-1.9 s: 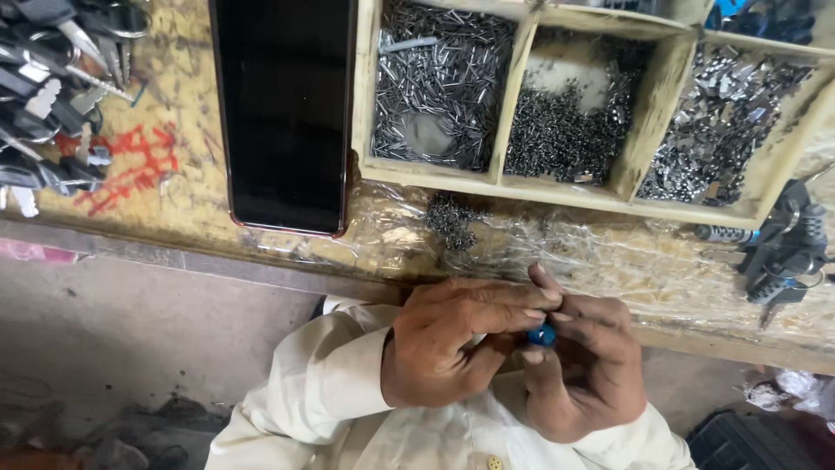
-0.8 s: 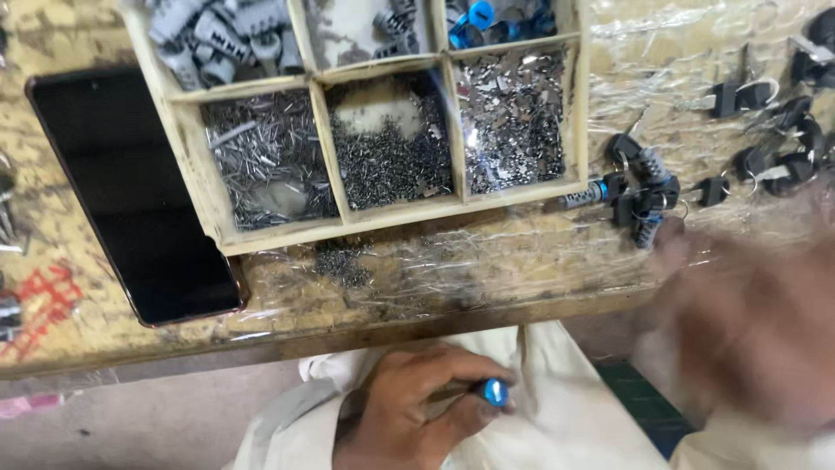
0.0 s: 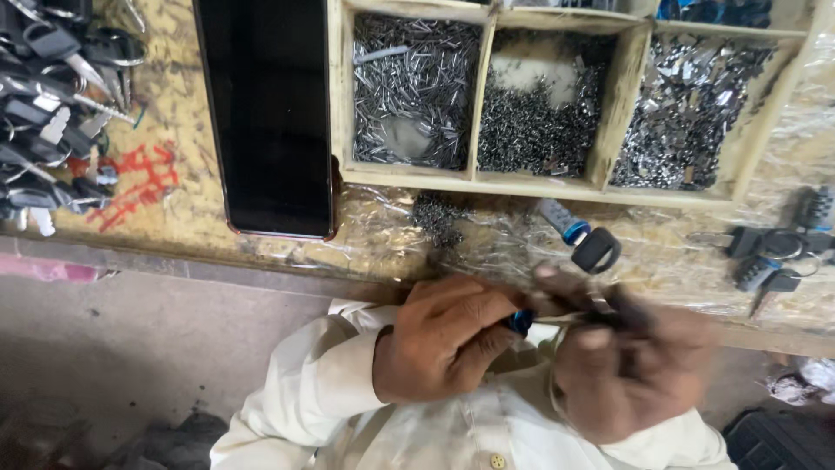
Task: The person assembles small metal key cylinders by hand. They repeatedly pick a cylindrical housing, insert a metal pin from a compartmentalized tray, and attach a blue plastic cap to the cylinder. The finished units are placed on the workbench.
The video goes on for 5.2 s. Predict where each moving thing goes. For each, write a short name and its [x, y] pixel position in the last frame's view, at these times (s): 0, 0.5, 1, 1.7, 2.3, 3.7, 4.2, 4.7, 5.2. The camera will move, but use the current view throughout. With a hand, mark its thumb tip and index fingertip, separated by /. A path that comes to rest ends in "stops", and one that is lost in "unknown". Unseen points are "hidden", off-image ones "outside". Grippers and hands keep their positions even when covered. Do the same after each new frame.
black keys on a ring with attached cylinder: [594, 251] [608, 325] hidden hidden hidden hidden hidden hidden hidden
tiny metal shutter plate: hidden hidden hidden hidden [721, 149] [513, 365] [546, 346] [560, 347] [502, 337]
left hand: [518, 333]/[521, 306] [511, 350]/[520, 310] [495, 390]/[461, 224] [528, 355]/[520, 290] [539, 358]/[525, 318] [508, 363]/[514, 352] [536, 356]/[534, 342] [547, 351]/[544, 346] [498, 339]/[496, 321]
right hand: [602, 336]/[627, 307] [533, 366]/[567, 316] [697, 247]/[678, 209] [699, 195]/[710, 175] [725, 178]/[728, 155] [605, 353]/[614, 343] [574, 366]/[583, 356] [581, 353]/[585, 334] [530, 255]/[543, 228]

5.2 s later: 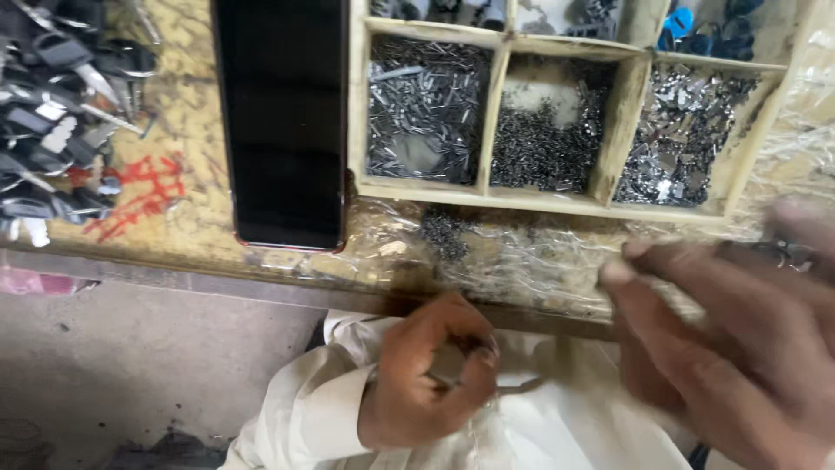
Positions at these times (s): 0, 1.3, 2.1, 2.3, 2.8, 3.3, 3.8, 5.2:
tiny metal shutter plate: [493, 352] [519, 309] [520, 304] [519, 301] [520, 301] [511, 318] [551, 340] [523, 322]
left hand: [489, 355]/[488, 337] [512, 325]/[506, 306] [513, 317]/[510, 295] [513, 315]/[509, 296] [514, 318]/[511, 297] [507, 330]/[506, 316] [539, 343]/[538, 334] [516, 328]/[511, 320]
right hand: [523, 276]/[537, 252] [451, 161]/[419, 136] [484, 93]/[476, 80] [445, 96]/[440, 87] [487, 149]/[470, 135] [617, 295]/[627, 285] [561, 346]/[569, 341] [554, 253]/[541, 232]

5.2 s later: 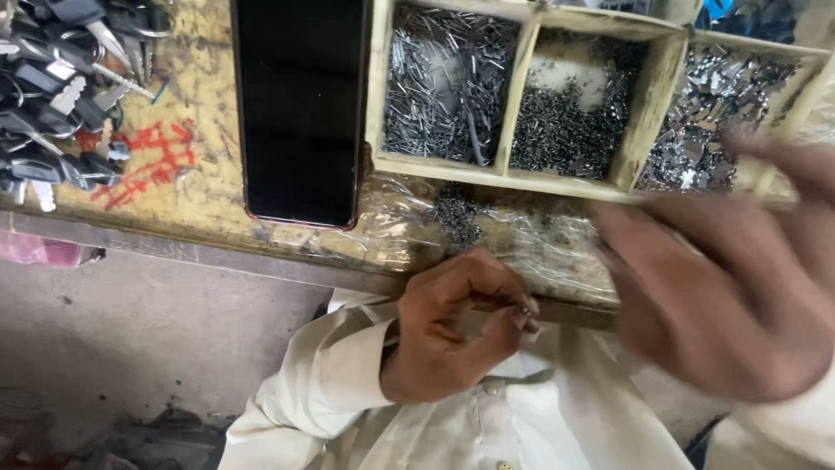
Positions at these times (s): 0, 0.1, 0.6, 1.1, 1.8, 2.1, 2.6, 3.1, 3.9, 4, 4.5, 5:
thin grey plastic strip: [472, 137] [472, 137] hidden hidden outside [180, 139] stops
grey cylinder housing: hidden hidden hidden hidden hidden hidden [626, 137] [568, 339] [543, 373] [547, 359] [557, 343] [568, 325]
tiny metal shutter plate: [528, 313] [531, 316] [542, 313] [545, 306] [538, 304] [540, 313] [535, 316] [537, 337] hidden hidden hidden hidden
left hand: [522, 319]/[516, 310] [525, 320]/[520, 308] [531, 322]/[533, 306] [531, 319]/[537, 301] [523, 309]/[529, 293] [528, 320]/[531, 308] [525, 325]/[527, 316] [522, 341]/[526, 339] [533, 373]/[522, 362] [540, 377]/[532, 347] [550, 387]/[554, 372] [554, 357]/[561, 346]
right hand: [566, 243]/[555, 220] [547, 197]/[522, 165] [502, 147]/[505, 130] [508, 142]/[523, 119] outside outside [641, 173]/[604, 131] [570, 341]/[587, 315] [562, 378]/[566, 344] [565, 359]/[575, 348] [761, 116]/[819, 48] outside

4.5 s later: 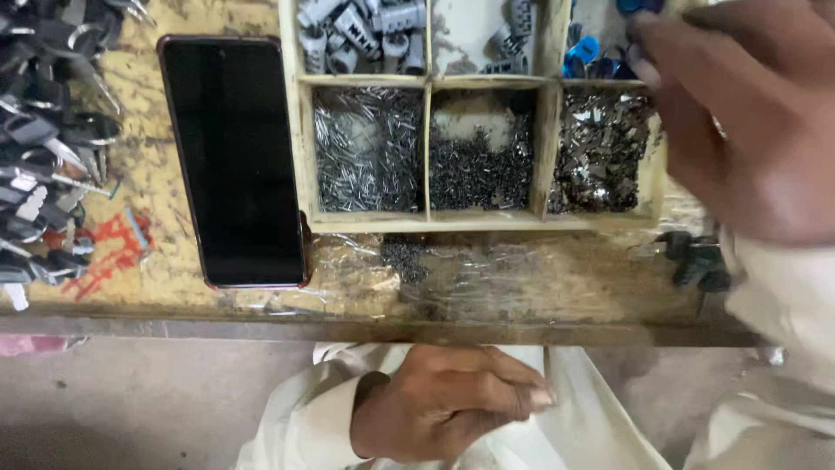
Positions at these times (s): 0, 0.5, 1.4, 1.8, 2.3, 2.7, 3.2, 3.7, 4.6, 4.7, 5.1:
grey cylinder housing: [522, 362] [527, 342] [477, 323] [496, 354] [507, 411] [499, 400] [501, 355] hidden hidden hidden [649, 232]
blue cylinder cap: hidden outside [540, 332] [516, 346] [525, 417] [501, 402] [512, 351] hidden hidden hidden [676, 216]
pair of black keys on a ring: hidden hidden hidden hidden hidden hidden [580, 375] [536, 384] [629, 270] [641, 256] [692, 194]
left hand: [518, 407]/[518, 392] [517, 377]/[520, 365] [477, 336]/[470, 332] [470, 355]/[477, 333] [519, 441]/[533, 405] [518, 414]/[531, 395] [512, 365]/[521, 325] [490, 383]/[507, 354] [521, 395]/[510, 331] [521, 398]/[508, 332] [507, 407]/[498, 397]
right hand: [648, 132]/[670, 75] [677, 28]/[666, 19] [553, 329]/[552, 300] [509, 367]/[536, 333] [542, 429]/[563, 422] [739, 291]/[774, 236] [575, 376]/[589, 344] [543, 394]/[545, 363] [656, 199]/[656, 203] [647, 184]/[633, 196] [556, 409]/[562, 367]

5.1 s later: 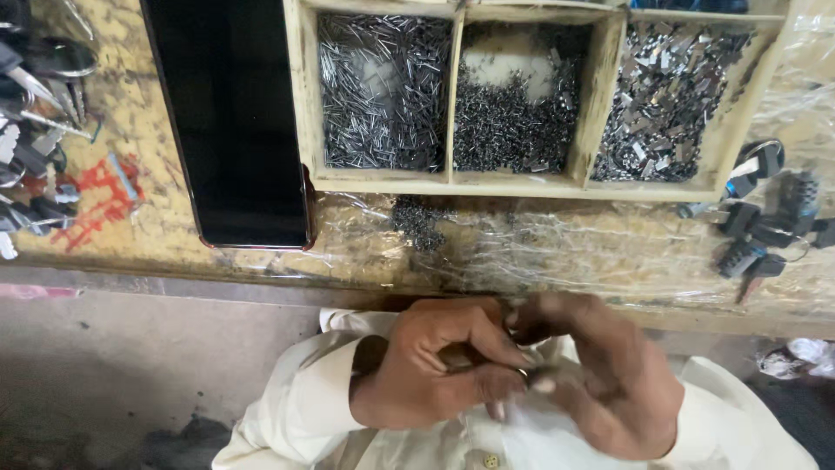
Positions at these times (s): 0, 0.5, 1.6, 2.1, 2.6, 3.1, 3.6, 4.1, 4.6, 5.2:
tiny metal shutter plate: [526, 373] [519, 371] [537, 337] [489, 336] [494, 308] [496, 298] [496, 291] [509, 309] [523, 328] [532, 347]
left hand: [516, 386]/[507, 375] [514, 382]/[514, 367] [524, 344]/[522, 336] [491, 344]/[489, 321] [487, 316]/[483, 301] [485, 308]/[485, 291] [487, 303]/[487, 288] [491, 366]/[477, 362] [515, 335]/[514, 329] [519, 358]/[520, 340]
right hand: [567, 388]/[577, 347] [583, 272]/[564, 243] [562, 349]/[562, 333] [488, 283]/[489, 274] [460, 158]/[405, 125] [442, 141]/[451, 123] [454, 115]/[438, 99] [549, 330]/[538, 306] [551, 335]/[564, 320] [544, 335]/[561, 335]

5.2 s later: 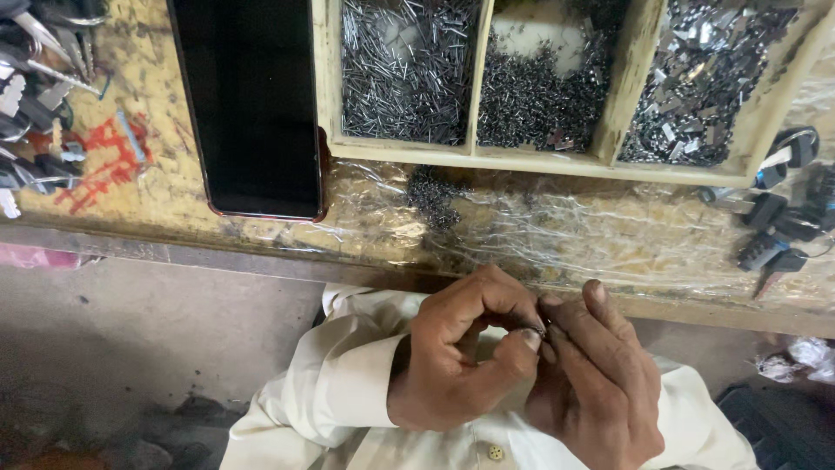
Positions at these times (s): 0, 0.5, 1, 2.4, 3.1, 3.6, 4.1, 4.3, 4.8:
grey cylinder housing: hidden hidden hidden [578, 330] [541, 363] [531, 338] [517, 348] [516, 361] [537, 325]
blue cylinder cap: hidden hidden hidden hidden hidden hidden hidden [777, 210] [549, 329]
tiny metal shutter plate: [540, 333] [544, 344] [534, 313] [519, 332] hidden hidden hidden hidden hidden
left hand: [526, 343]/[528, 326] [529, 347]/[534, 334] [519, 317]/[524, 301] [510, 338]/[522, 332] [515, 370]/[505, 360] [518, 345]/[516, 317] [511, 353]/[513, 345] [508, 362]/[517, 349] [513, 320]/[526, 306]
right hand: [553, 322]/[571, 323] [553, 352]/[563, 337] outside [568, 336]/[593, 303] [553, 368]/[541, 329] [541, 357]/[552, 333] outside [812, 224]/[827, 192] [554, 346]/[571, 313]

